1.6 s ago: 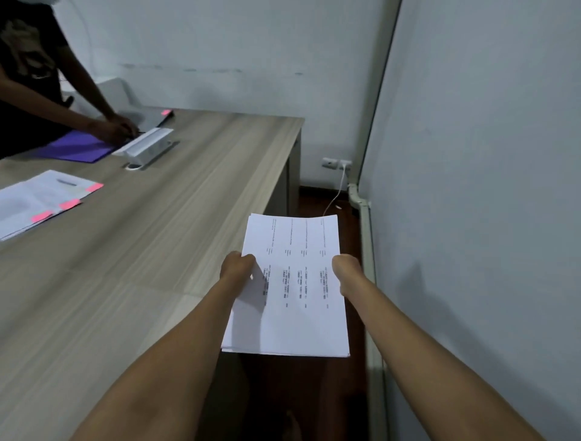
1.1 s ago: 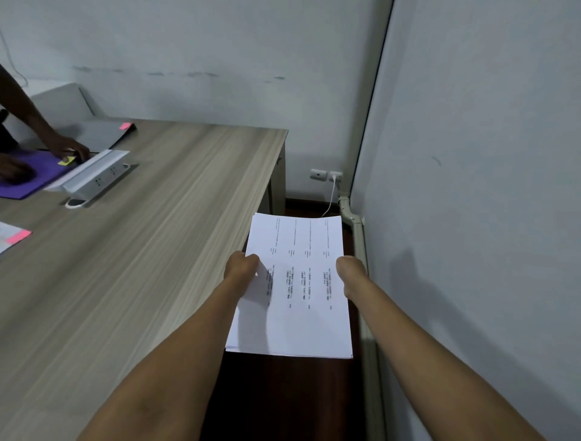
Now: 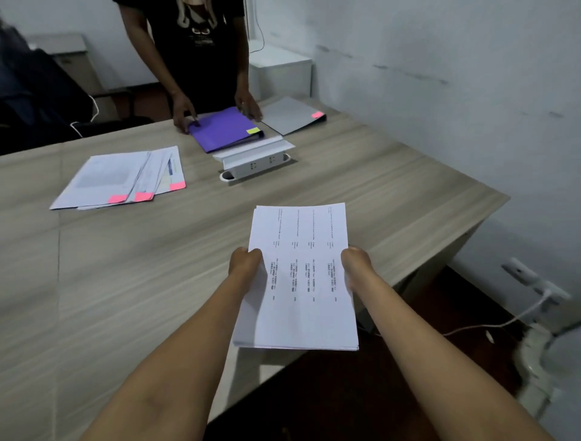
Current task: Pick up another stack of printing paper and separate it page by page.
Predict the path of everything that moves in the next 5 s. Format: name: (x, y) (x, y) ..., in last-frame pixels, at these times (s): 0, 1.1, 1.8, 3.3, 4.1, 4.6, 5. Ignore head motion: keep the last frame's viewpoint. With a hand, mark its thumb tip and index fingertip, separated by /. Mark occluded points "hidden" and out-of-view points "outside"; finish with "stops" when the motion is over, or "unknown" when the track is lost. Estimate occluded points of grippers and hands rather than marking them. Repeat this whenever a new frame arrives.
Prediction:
stack of printed white paper: (299, 275) (245, 226) (224, 230) (238, 223) (231, 229) (222, 232) (225, 230)
left hand: (255, 258)/(253, 259) (195, 212)/(218, 213) (185, 211)/(208, 212) (196, 210)/(215, 213) (199, 211)/(215, 214) (197, 213)/(212, 215) (187, 212)/(207, 213)
right hand: (339, 257)/(330, 252) (279, 212)/(276, 215) (266, 212)/(269, 228) (277, 220)/(276, 220) (265, 220)/(268, 232) (309, 223)/(308, 231) (300, 215)/(308, 213)

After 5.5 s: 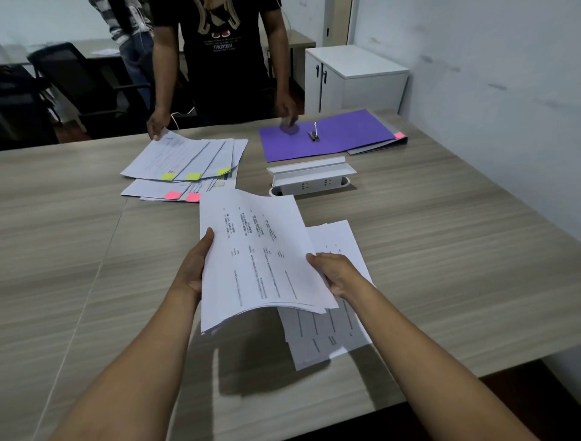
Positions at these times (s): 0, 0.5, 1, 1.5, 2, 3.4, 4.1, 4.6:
stack of printed white paper: (256, 256) (241, 257) (259, 255) (234, 256) (250, 253) (233, 257) (254, 254) (234, 255)
right hand: (305, 260)/(304, 265) (357, 278)/(368, 271) (295, 258)/(296, 261) (353, 275)/(355, 274) (288, 258)/(293, 261) (316, 266)/(317, 267) (284, 255)/(284, 261) (338, 274)/(336, 276)

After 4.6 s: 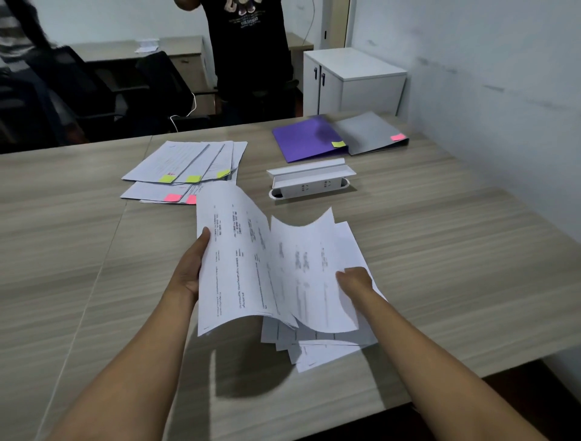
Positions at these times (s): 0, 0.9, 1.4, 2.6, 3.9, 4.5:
stack of printed white paper: (235, 257) (235, 261) (250, 259) stops
right hand: (340, 275)/(337, 278) (317, 268)/(311, 272) (306, 257)/(315, 262) (283, 265)/(287, 269) (303, 261)/(301, 262) (295, 258)/(298, 276)

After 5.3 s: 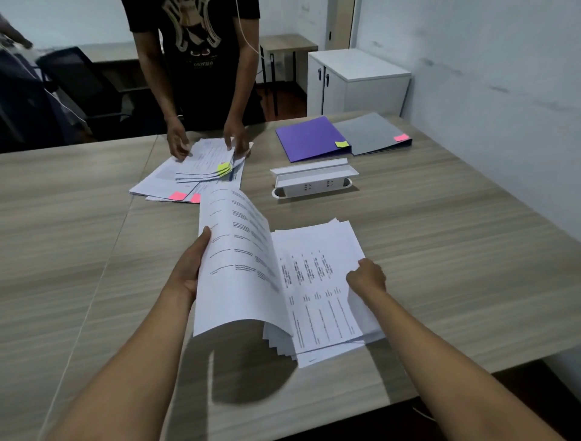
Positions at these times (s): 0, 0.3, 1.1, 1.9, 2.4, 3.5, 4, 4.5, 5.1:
stack of printed white paper: (236, 262) (250, 256) (233, 261) (230, 263) (251, 259) (251, 258) (228, 261) (239, 263) (225, 264)
right hand: (355, 277)/(354, 272) (287, 256)/(285, 273) (331, 263)/(348, 253) (349, 279)/(348, 282) (282, 261)/(283, 262) (288, 261)/(287, 259) (347, 274)/(347, 277) (277, 267)/(281, 269) (350, 279)/(347, 280)

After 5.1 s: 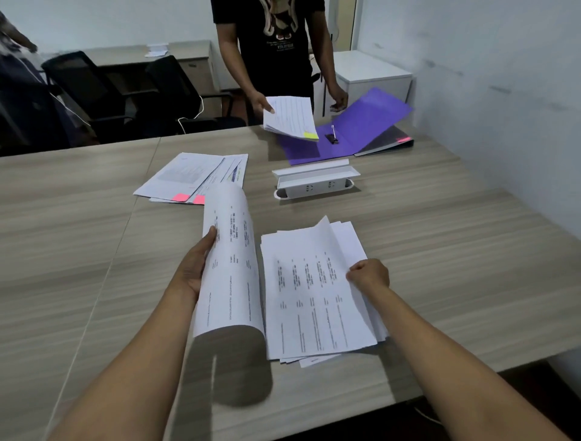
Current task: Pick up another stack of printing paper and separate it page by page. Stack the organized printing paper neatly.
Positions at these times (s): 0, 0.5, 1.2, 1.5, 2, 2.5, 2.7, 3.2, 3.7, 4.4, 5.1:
stack of printed white paper: (228, 264) (294, 281) (305, 291) (302, 297) (307, 304) (417, 268) (481, 229) (471, 241) (469, 246) (480, 237) (420, 226)
left hand: (219, 228)/(241, 234) (262, 258)/(261, 263) (274, 280)/(255, 288) (267, 283)/(259, 292) (275, 285)/(273, 286) (382, 243)/(385, 240) (429, 213)/(434, 204) (430, 221)/(436, 206) (433, 239)/(440, 227) (427, 234)/(437, 228) (378, 254)/(383, 245)
right hand: (352, 279)/(349, 280) (371, 271)/(371, 263) (351, 290)/(349, 285) (337, 283)/(352, 286) (347, 299)/(341, 290) (466, 303)/(458, 289) (529, 288)/(523, 274) (529, 274)/(538, 261) outside (540, 285)/(540, 274) (481, 278)/(472, 263)

